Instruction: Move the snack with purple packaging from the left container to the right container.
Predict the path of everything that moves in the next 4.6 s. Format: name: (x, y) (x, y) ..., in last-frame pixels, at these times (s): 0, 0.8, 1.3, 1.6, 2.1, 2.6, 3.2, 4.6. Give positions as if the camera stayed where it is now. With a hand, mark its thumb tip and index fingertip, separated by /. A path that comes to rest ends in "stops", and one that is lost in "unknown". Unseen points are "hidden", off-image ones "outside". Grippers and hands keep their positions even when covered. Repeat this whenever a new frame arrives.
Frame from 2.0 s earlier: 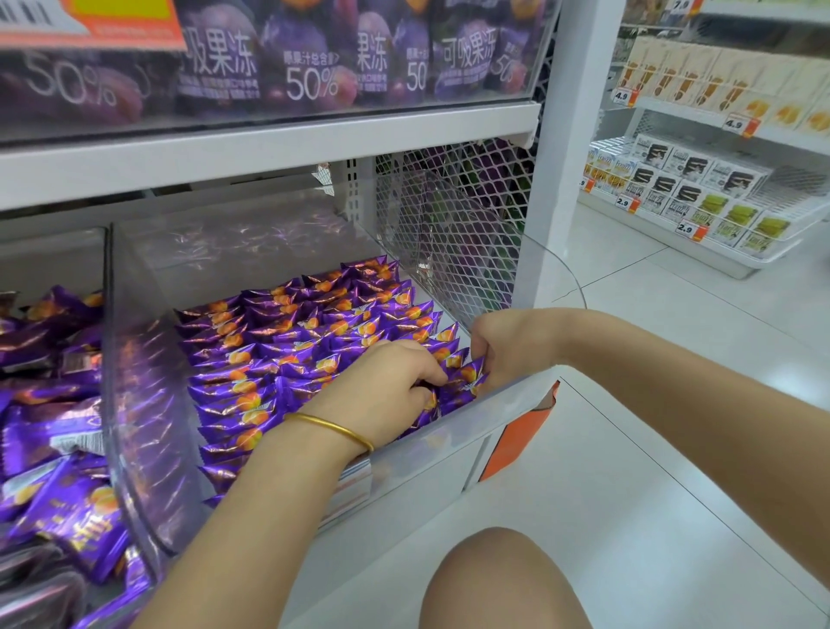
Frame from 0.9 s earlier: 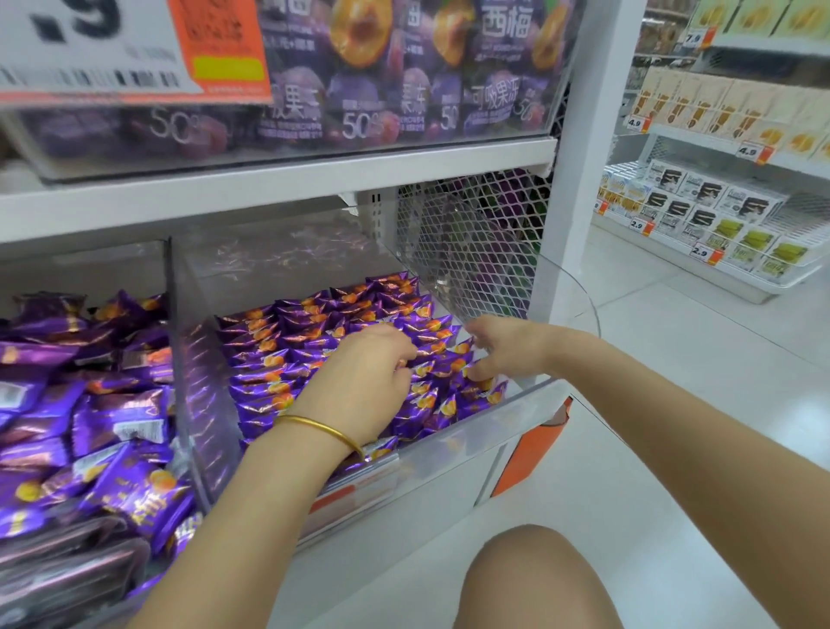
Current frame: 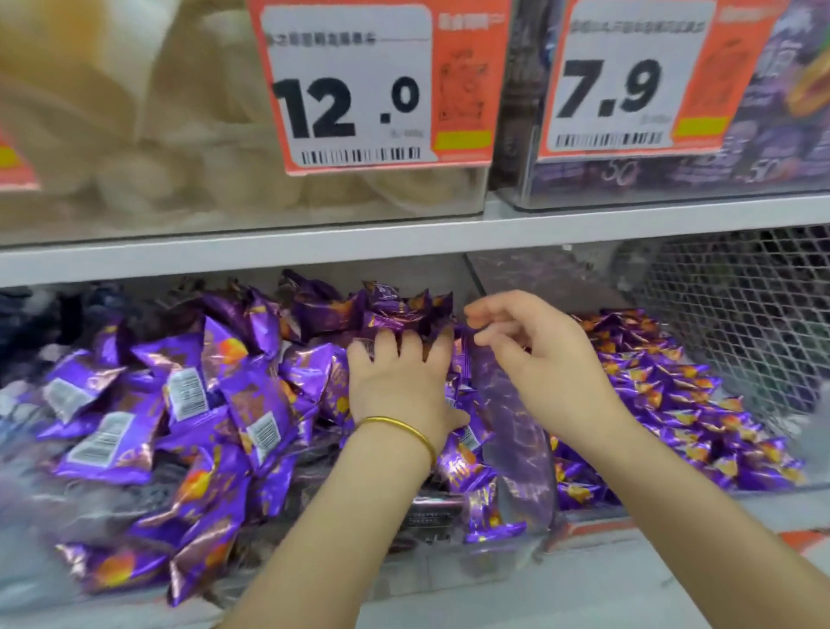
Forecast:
bunch of purple snack packets: hidden (439, 337) (460, 335) (466, 337) (445, 345) (473, 334) (508, 399) (738, 387)
left hand: (472, 396)/(449, 305) (469, 336)/(455, 316) (441, 318)/(457, 332) (436, 334)/(445, 345) (433, 321)/(447, 330) (432, 304)/(461, 313) (376, 297)/(407, 308) (746, 417)/(756, 355)
right hand: (495, 337)/(464, 312) (481, 357)/(455, 303) (477, 338)/(480, 320) (487, 328)/(504, 294) (467, 355)/(443, 324) (474, 348)/(470, 332) (534, 450)/(492, 395) (742, 435)/(708, 353)

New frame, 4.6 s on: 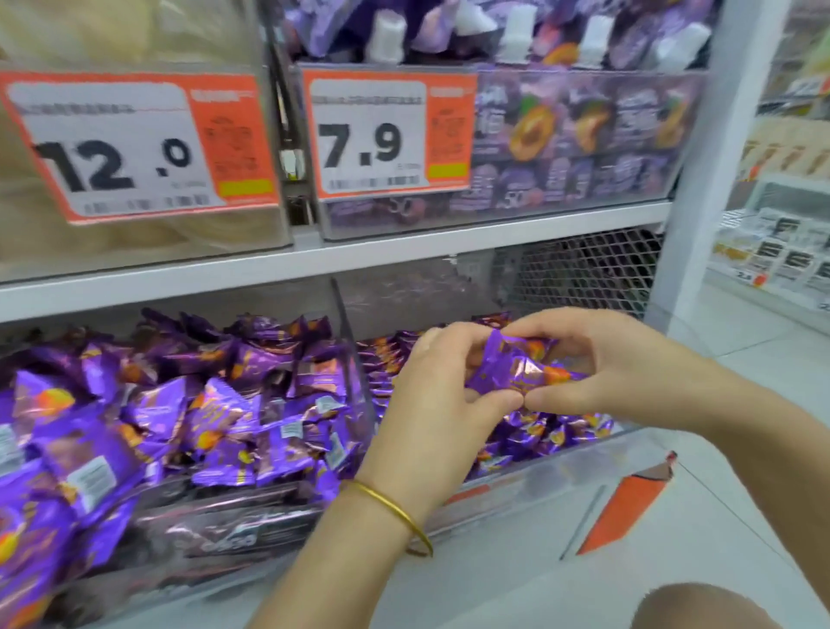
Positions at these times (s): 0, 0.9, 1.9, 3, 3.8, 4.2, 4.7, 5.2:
bunch of purple snack packets: (516, 368) (522, 306) (516, 322) hidden hidden hidden hidden hidden
bunch of purple snack packets: hidden hidden hidden hidden (310, 353) (312, 365) stops
left hand: (524, 391)/(521, 341) (526, 339)/(512, 311) (522, 339)/(503, 315) (298, 359)/(314, 327) (338, 368)/(322, 332) (286, 416)/(318, 341) (309, 355)/(324, 339) (319, 377)/(273, 309)
right hand: (523, 406)/(496, 344) (531, 313)/(533, 301) (539, 323)/(516, 299) (415, 347)/(383, 316) (377, 338)/(356, 316) (319, 335)/(320, 331) (314, 330)/(344, 355) (308, 385)/(295, 343)

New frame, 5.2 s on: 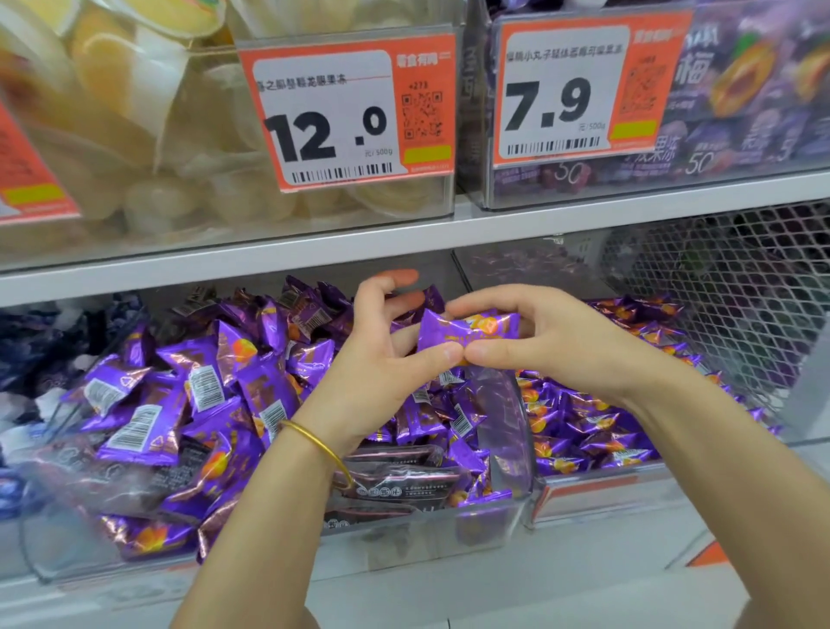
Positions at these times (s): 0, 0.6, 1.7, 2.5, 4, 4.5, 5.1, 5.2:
bunch of purple snack packets: (467, 332) (509, 306) (689, 322) (668, 310) (653, 307) (679, 302) hidden hidden
left hand: (472, 347)/(425, 278) (426, 389)/(443, 381) (738, 348)/(689, 287) (665, 352)/(652, 316) (667, 351)/(653, 317) (672, 343)/(650, 312) (424, 345)/(413, 274) (435, 345)/(422, 276)
right hand: (463, 354)/(441, 313) (498, 310)/(494, 289) (696, 371)/(684, 305) (707, 343)/(676, 307) (678, 340)/(659, 318) (705, 313)/(666, 284) (523, 343)/(498, 308) (515, 339)/(493, 303)

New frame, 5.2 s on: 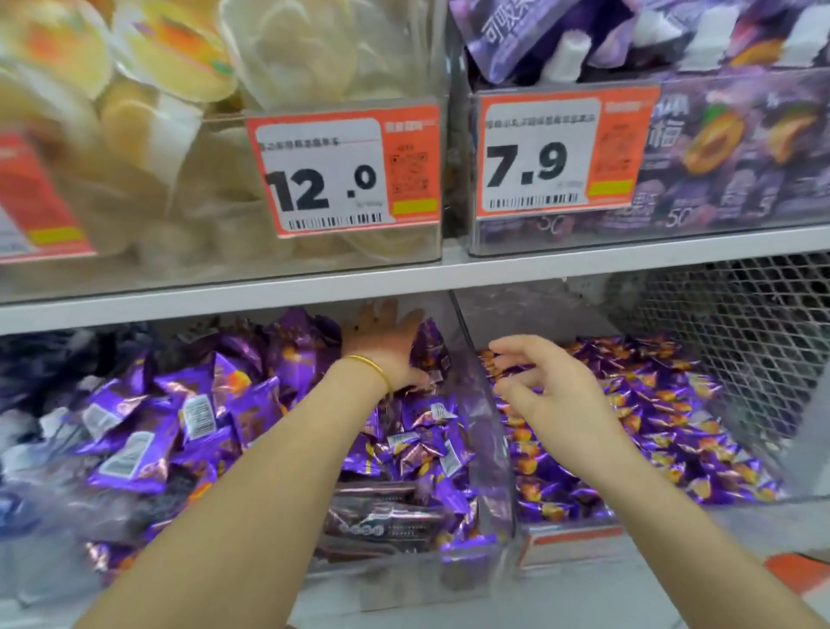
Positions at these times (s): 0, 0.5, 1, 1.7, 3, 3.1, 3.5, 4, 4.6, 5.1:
bunch of purple snack packets: hidden (427, 357) (443, 371) (419, 387) (471, 330) (471, 332) (474, 333) (455, 373) (452, 360) (446, 371)
left hand: (430, 379)/(420, 309) (423, 369)/(421, 342) (444, 389)/(446, 360) (418, 357)/(415, 351) (429, 377)/(417, 350) (434, 376)/(416, 350) (420, 370)/(449, 356) (433, 389)/(447, 354) (446, 384)/(438, 338) (447, 414)/(443, 320)
right hand: (505, 378)/(484, 342) (488, 366)/(476, 332) (496, 366)/(481, 334) (436, 405)/(438, 330) (471, 355)/(498, 336) (472, 354)/(498, 338) (476, 356)/(501, 341) (471, 399)/(488, 371) (472, 388)/(468, 346) (464, 400)/(464, 363)

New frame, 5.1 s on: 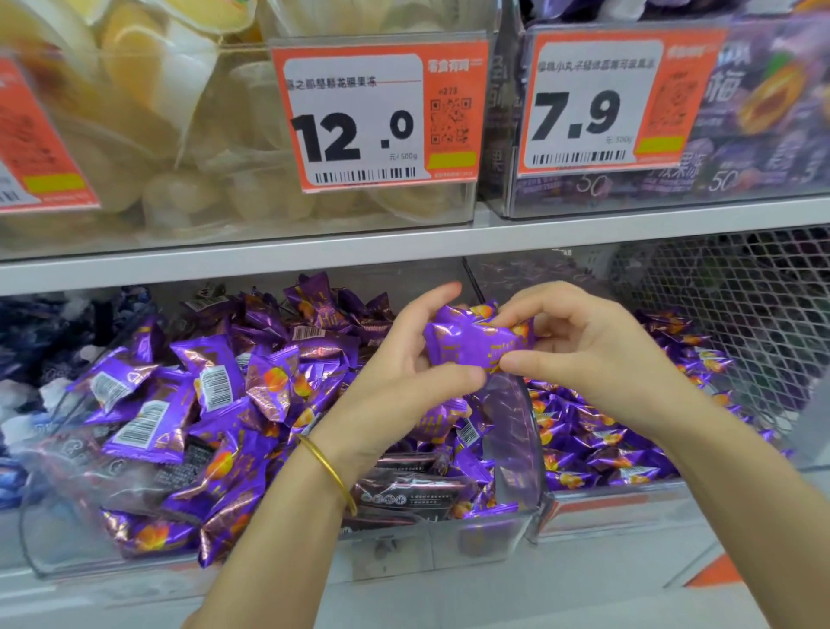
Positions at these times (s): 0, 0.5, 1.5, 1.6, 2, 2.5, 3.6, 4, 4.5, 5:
bunch of purple snack packets: (475, 340) (483, 340) (489, 337) (491, 336) (599, 341) (778, 330) (736, 376) (728, 371) (729, 376) hidden
purple snack packet: (441, 418) hidden hidden hidden hidden hidden (662, 396) (660, 393) (668, 386) (750, 353)
left hand: (476, 383)/(471, 287) (488, 376)/(470, 300) (484, 365)/(476, 289) (486, 365)/(479, 287) (604, 369)/(589, 315) (754, 328)/(716, 300) (644, 375)/(664, 335) (642, 372)/(657, 333) (649, 363)/(661, 324) (721, 351)/(720, 293)
right hand: (492, 369)/(494, 331) (493, 372)/(478, 319) (489, 387)/(503, 319) (490, 386)/(497, 318) (597, 408)/(598, 309) (763, 371)/(755, 310) (758, 407)/(713, 354) (770, 385)/(734, 374) (765, 397)/(760, 385) (750, 366)/(750, 348)

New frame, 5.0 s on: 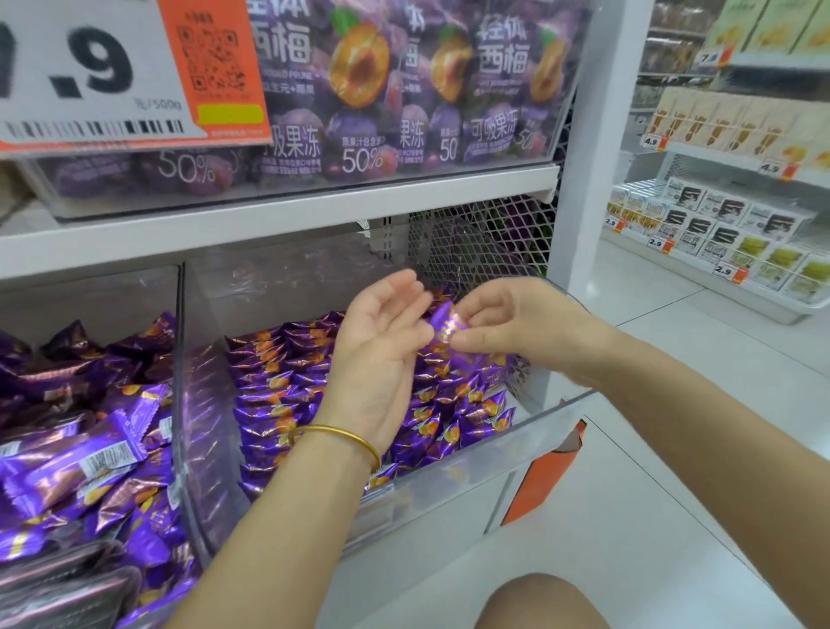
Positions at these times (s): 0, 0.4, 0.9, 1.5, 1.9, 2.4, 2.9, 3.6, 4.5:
purple snack packet: (454, 332) (487, 353) hidden hidden hidden hidden hidden hidden hidden
bunch of purple snack packets: hidden hidden hidden hidden hidden (122, 393) (54, 385) (34, 399) (58, 387)
left hand: (429, 335)/(417, 278) (414, 338)/(413, 294) (316, 366)/(336, 332) (188, 485)/(149, 357) (165, 501)/(185, 361) (122, 403)/(127, 354) (36, 372)/(39, 314) outside/(55, 334) outside/(38, 295)
right hand: (453, 346)/(455, 327) (509, 366)/(498, 357) (440, 351)/(425, 343) (194, 367)/(132, 368) (185, 355)/(145, 349) (181, 366)/(137, 359) (88, 393)/(111, 341) (48, 413)/(25, 366) (70, 400)/(66, 341)

